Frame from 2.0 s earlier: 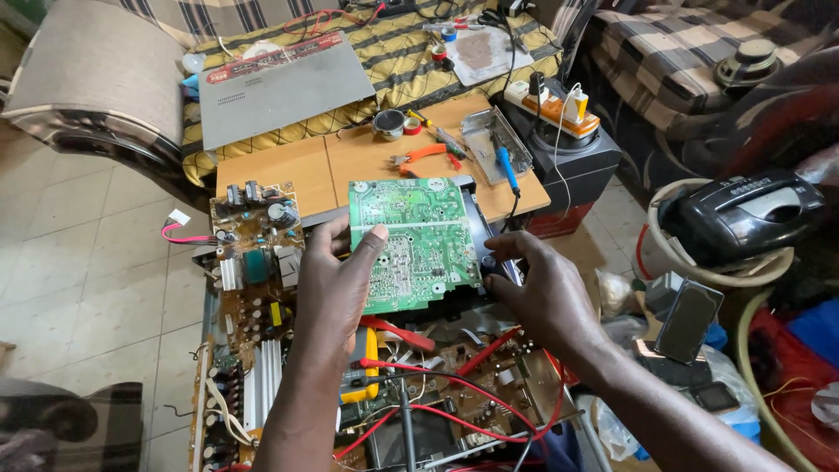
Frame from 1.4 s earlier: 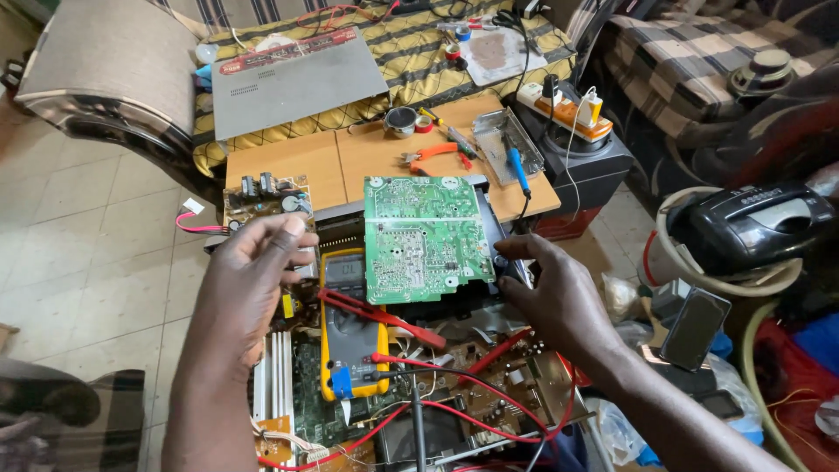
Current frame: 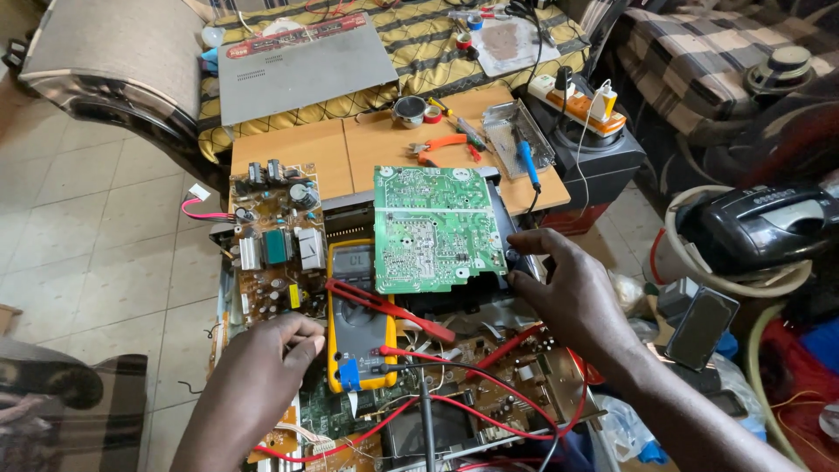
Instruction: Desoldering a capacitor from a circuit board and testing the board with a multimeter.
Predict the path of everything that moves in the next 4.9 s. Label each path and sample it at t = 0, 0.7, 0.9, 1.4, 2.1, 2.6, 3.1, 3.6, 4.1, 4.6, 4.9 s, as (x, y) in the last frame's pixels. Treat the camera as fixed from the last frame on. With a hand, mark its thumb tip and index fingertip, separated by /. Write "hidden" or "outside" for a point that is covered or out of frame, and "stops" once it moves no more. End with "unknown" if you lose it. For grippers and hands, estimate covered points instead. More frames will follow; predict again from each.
yellow multimeter: (359, 312) (359, 312) (359, 312) (362, 313) (345, 325) (280, 344) (277, 341) (321, 305) (343, 300) stops
red plastic tweezers: (391, 309) (391, 309) (391, 309) (391, 309) (374, 322) (410, 334) stops
left hand: (318, 341)/(329, 339) (333, 292)/(327, 318) (312, 315)/(324, 322) (356, 327)/(333, 327) (324, 341)/(316, 331) (251, 371)/(250, 343) (248, 371)/(240, 339) (308, 333)/(291, 306) (337, 331)/(310, 310) (315, 339)/(307, 327) (368, 433)/(375, 406)

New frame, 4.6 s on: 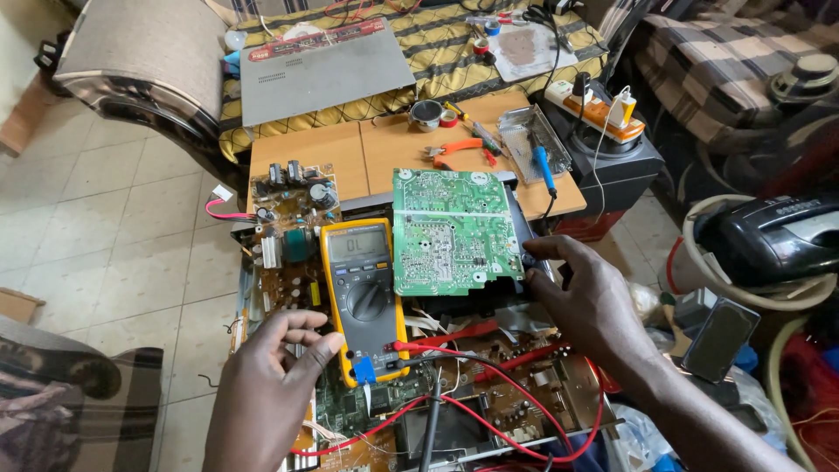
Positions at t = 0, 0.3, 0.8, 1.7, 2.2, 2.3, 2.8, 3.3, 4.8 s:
yellow multimeter: (363, 299) (363, 299) (363, 299) (339, 310) (316, 310) (323, 311) (343, 304) (343, 301) (343, 296)
left hand: (335, 335)/(326, 324) (383, 430)/(390, 404) (303, 405)/(308, 377) (332, 349)/(323, 317) (313, 347)/(301, 313) (320, 342)/(294, 317) (340, 333)/(310, 310) (384, 386)/(376, 366) (409, 390)/(396, 403)

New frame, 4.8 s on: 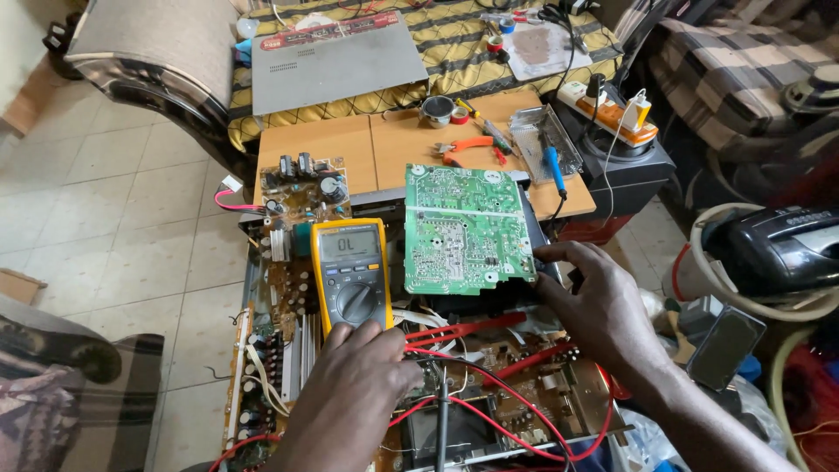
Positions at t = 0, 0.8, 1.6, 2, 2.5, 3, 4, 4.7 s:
yellow multimeter: (353, 291) (353, 287) (353, 284) (356, 299) (356, 297) (342, 294) (258, 341) (334, 299)
left hand: (416, 388)/(402, 400) (414, 380)/(432, 388) (411, 360)/(422, 351) (334, 310)/(305, 281) (339, 303)/(297, 273) (335, 295)/(317, 274) (218, 330)/(258, 313) (310, 294)/(309, 279)

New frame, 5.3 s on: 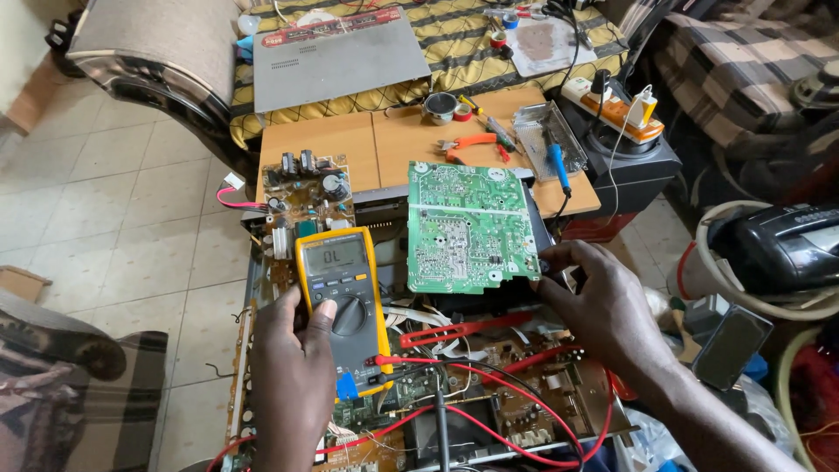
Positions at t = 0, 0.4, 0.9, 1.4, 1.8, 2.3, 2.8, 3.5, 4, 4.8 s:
green circuit board: (469, 226) (469, 226) (469, 226) (473, 231) (469, 227) (451, 211) (448, 210) (411, 205) (430, 211) (435, 217)
small blue capacitor: (544, 266) (545, 267) (551, 237) (539, 250) (542, 247) (503, 268) (515, 246) (477, 252) (480, 258) (480, 263)
left hand: (324, 305)/(305, 287) (307, 298)/(288, 273) (397, 223)/(367, 192) (477, 202)/(407, 158) (495, 213)/(393, 167) (501, 216)/(385, 166) (489, 217)/(429, 167) (329, 185)/(403, 153) (335, 186)/(433, 162) (351, 195)/(425, 163)
right hand: (540, 284)/(541, 262) (538, 282)/(545, 265) (549, 243)/(557, 243) (525, 265)/(535, 244) (522, 258)/(538, 235) (484, 280)/(502, 253) (500, 268)/(509, 243) (481, 263)/(480, 239) (486, 268)/(495, 246) (479, 280)/(492, 252)

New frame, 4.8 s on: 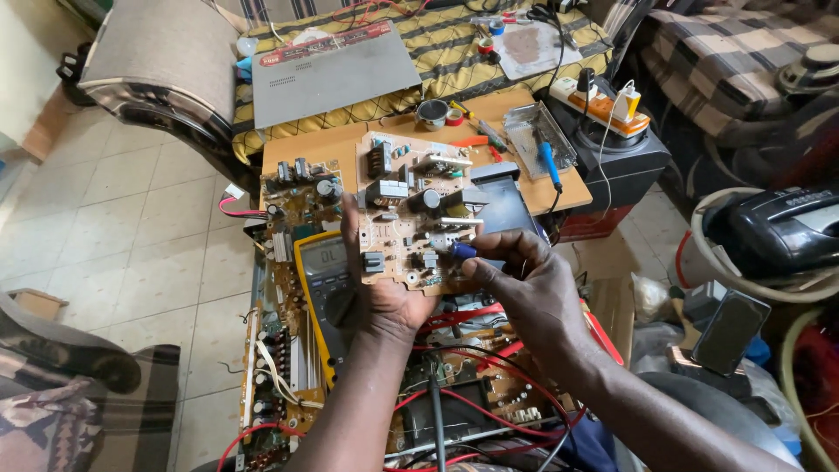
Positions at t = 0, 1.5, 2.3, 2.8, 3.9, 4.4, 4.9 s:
green circuit board: (419, 211) (430, 214) (437, 212) (437, 213) (447, 214) (447, 214) (440, 214)
left hand: (339, 192)/(406, 161) (348, 192)/(419, 169) (368, 202)/(426, 176) (372, 209)/(430, 181) (377, 199)/(442, 186) (373, 192)/(450, 180) (366, 193)/(447, 184)
right hand: (462, 265)/(475, 241) (471, 260)/(481, 239) (470, 252)/(483, 245) (475, 253)/(484, 249) (472, 255)/(484, 245) stops

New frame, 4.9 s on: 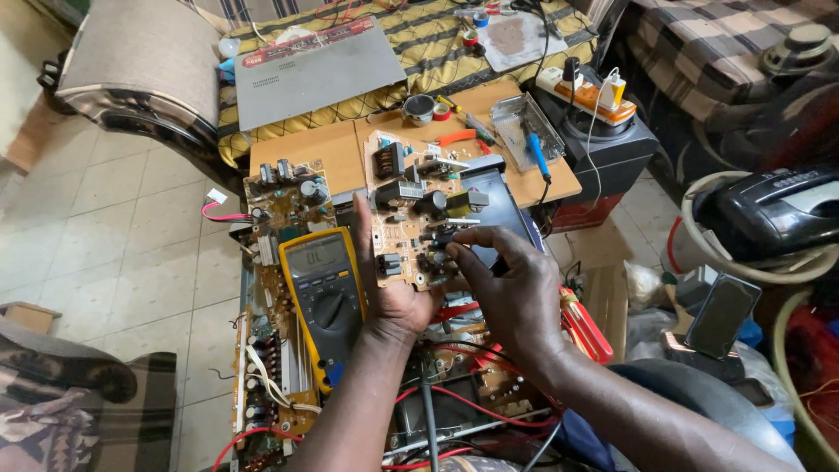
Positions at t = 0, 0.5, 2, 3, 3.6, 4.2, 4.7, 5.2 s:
green circuit board: (419, 210) (405, 211) (456, 206) (456, 210) (439, 205) (443, 215) stops
small grey ribbon cable: hidden hidden hidden hidden (482, 293) (474, 316) (471, 310) (447, 400)
left hand: (344, 192)/(428, 179) (330, 195)/(383, 161) (417, 212)/(380, 205) (428, 221)/(419, 226) (421, 224)/(391, 213) (429, 244)/(390, 216) (426, 246)/(381, 207) (417, 249)/(391, 207)
right hand: (453, 251)/(458, 236) (471, 231)/(472, 217) (475, 225)/(495, 252) (468, 230)/(475, 265) (465, 263)/(473, 276) (470, 317)/(463, 299) (487, 299)/(489, 294) (462, 391)/(466, 382)

